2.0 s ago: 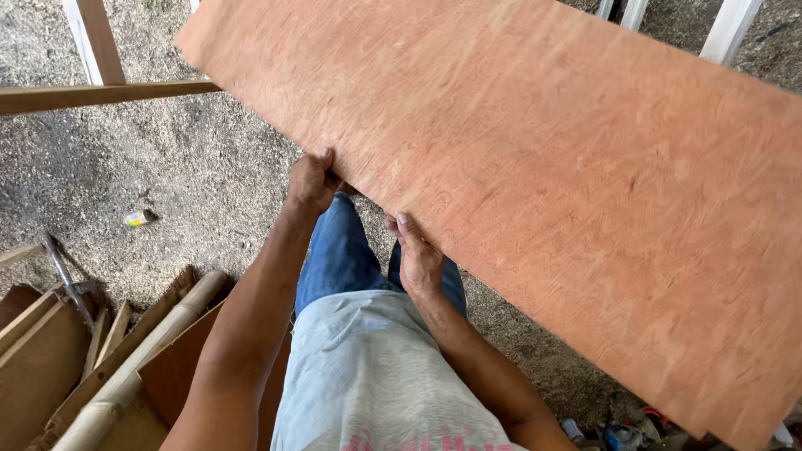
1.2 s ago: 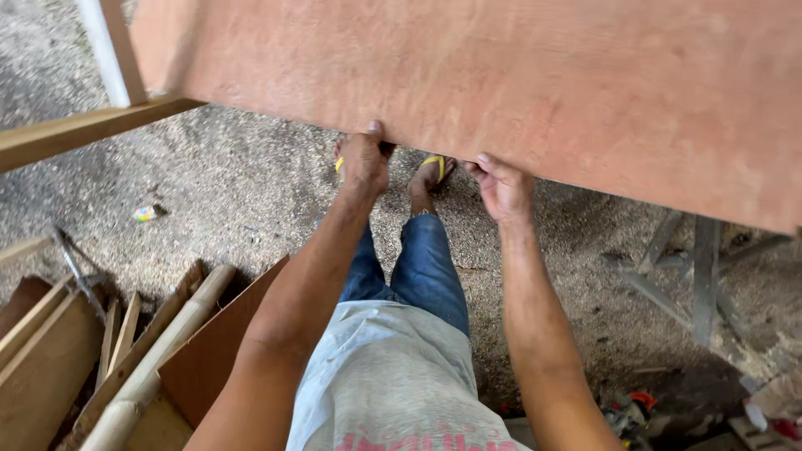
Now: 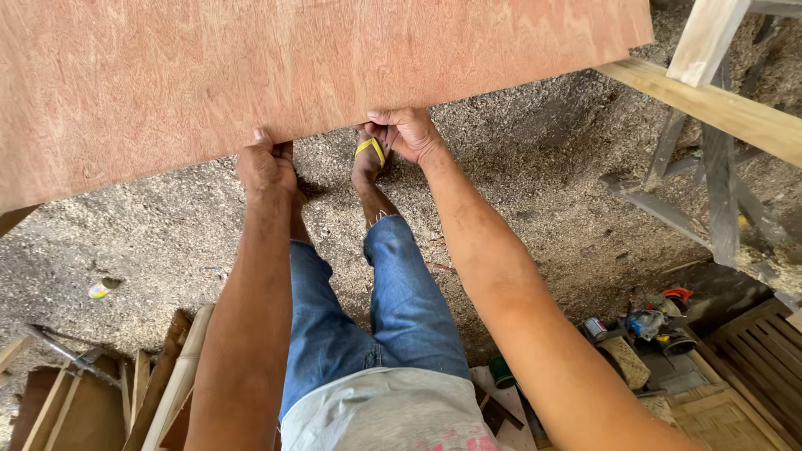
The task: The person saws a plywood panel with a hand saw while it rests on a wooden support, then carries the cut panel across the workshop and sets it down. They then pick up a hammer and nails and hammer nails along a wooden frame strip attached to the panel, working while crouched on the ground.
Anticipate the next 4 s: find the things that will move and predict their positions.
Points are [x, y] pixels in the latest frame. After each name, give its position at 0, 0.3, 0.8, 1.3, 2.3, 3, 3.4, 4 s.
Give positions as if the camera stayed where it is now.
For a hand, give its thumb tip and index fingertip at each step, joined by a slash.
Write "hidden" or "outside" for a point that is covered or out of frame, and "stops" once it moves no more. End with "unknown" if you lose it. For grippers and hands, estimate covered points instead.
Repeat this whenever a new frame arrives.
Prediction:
notched reddish plywood panel: [307, 56] [306, 64] [310, 56] [308, 53] [273, 55] stops
left hand: [256, 125]/[260, 122] [273, 123]/[278, 125] [265, 121]/[271, 126] [275, 103]/[292, 118] [313, 112]/[299, 123] [381, 287]/[365, 269] [503, 447]/[495, 430] outside/[562, 437]
right hand: [361, 103]/[353, 96] [370, 86]/[368, 86] [392, 68]/[394, 66] [376, 56]/[372, 72] [349, 105]/[360, 111] [428, 334]/[422, 334] outside outside

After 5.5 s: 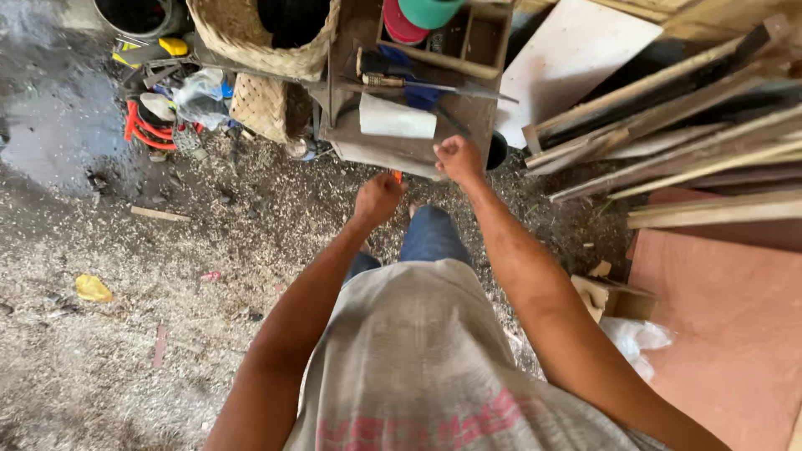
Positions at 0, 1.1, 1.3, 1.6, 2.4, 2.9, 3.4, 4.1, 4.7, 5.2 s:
round magnet holder with nails: hidden [451, 57] [445, 81] [381, 121] [362, 424] outside outside outside outside outside
left hand: [405, 182]/[395, 188] [420, 126]/[412, 137] [424, 123]/[415, 135] [381, 124]/[360, 125] [349, 431]/[349, 422] outside outside outside outside outside
right hand: [428, 139]/[436, 143] [447, 62]/[454, 33] [454, 83]/[448, 68] [396, 116]/[371, 104] [373, 435]/[345, 441] outside outside outside outside outside

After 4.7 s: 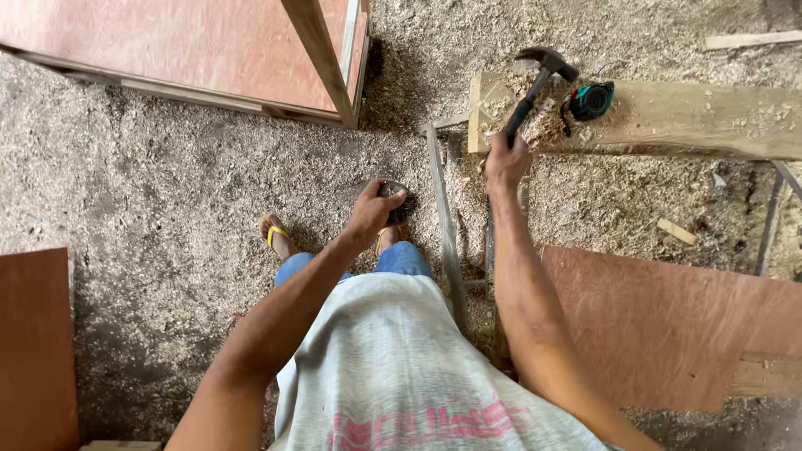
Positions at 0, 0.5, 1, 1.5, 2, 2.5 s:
round magnet holder with nails: [396, 202] [314, 182] [227, 172] [275, 116] [334, 84] [335, 78]
claw hammer with black grip: [529, 98] [356, 168] [269, 198] [292, 113] [315, 103] [315, 120]
left hand: [405, 190]/[402, 185] [331, 167]/[332, 163] [240, 161]/[240, 159] [284, 116]/[283, 110] [341, 97]/[350, 87] [329, 107]/[346, 73]
right hand: [496, 116]/[495, 125] [352, 198]/[355, 194] [266, 210]/[274, 219] [288, 130]/[301, 130] [312, 112]/[322, 118] [315, 125]/[325, 131]

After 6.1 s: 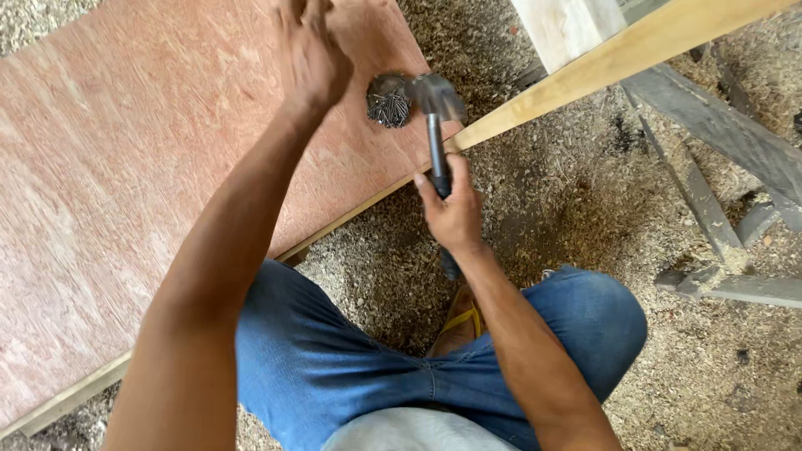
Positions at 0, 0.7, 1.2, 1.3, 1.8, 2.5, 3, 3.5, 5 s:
claw hammer with black grip: [440, 165] [441, 183] [453, 219] [451, 221] [456, 224] [551, 156] [546, 153] [562, 156] [537, 163]
left hand: [326, 36]/[335, 13] [391, 95]/[389, 80] [399, 137]/[398, 108] [389, 133]/[403, 116] [382, 133]/[386, 133] [433, 183]/[457, 105] [421, 167]/[449, 100] [422, 166]/[450, 104] [430, 166]/[449, 111]
right hand: [418, 177]/[435, 163] [419, 190]/[434, 179] [446, 218]/[437, 217] [445, 213]/[432, 212] [437, 222]/[434, 221] [537, 164]/[539, 164] [529, 160]/[538, 160] [540, 163]/[544, 162] [528, 172]/[529, 166]

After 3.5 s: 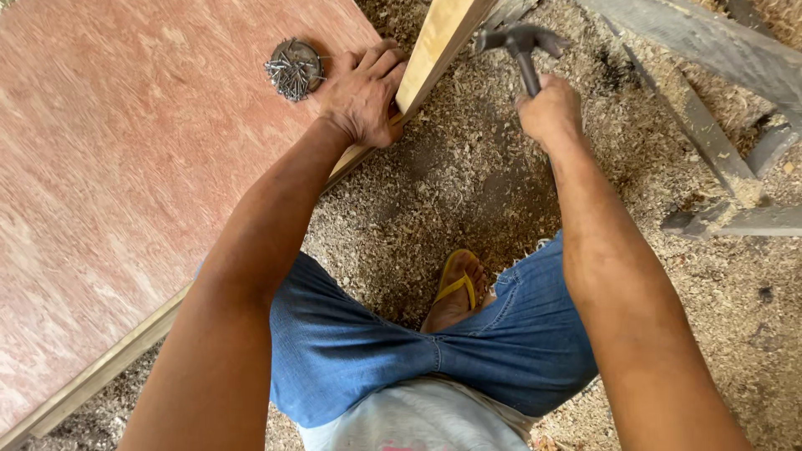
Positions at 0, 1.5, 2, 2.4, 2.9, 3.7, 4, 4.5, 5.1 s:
claw hammer with black grip: [535, 94] [511, 107] [524, 97] [525, 96] [492, 119] [502, 118] [523, 176] [435, 169] [436, 124]
left hand: [388, 127]/[407, 54] [397, 126]/[409, 62] [399, 125]/[416, 60] [398, 125]/[412, 64] [407, 136]/[410, 70] [402, 131]/[413, 67] [375, 96]/[390, 47] [323, 55]/[331, 63] [287, 46]/[293, 43]
right hand: [512, 106]/[517, 104] [502, 119]/[504, 112] [507, 115]/[510, 107] [509, 121]/[511, 110] [490, 129]/[489, 119] [491, 131]/[495, 125] [490, 180]/[498, 179] [430, 180]/[442, 152] [423, 133]/[439, 116]

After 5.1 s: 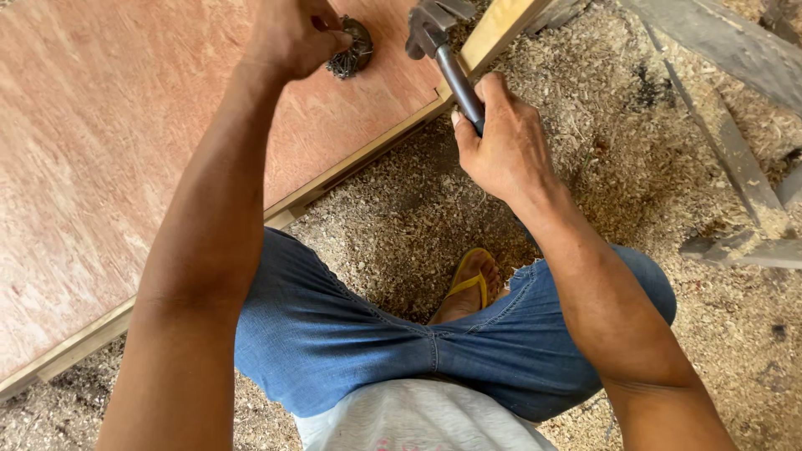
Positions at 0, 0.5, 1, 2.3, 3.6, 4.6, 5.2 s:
claw hammer with black grip: [474, 110] [477, 110] [484, 114] [485, 154] [485, 154] [561, 119] [533, 120]
left hand: [336, 21]/[341, 20] [366, 46]/[360, 46] [395, 56]/[404, 52] [438, 102]/[434, 95] [444, 104]/[433, 95] [402, 123]/[413, 68] [398, 120]/[414, 71]
right hand: [460, 118]/[478, 102] [463, 117]/[482, 102] [470, 124]/[488, 110] [483, 158]/[492, 142] [485, 163]/[497, 147] [543, 95]/[541, 99] [522, 132]/[533, 137]

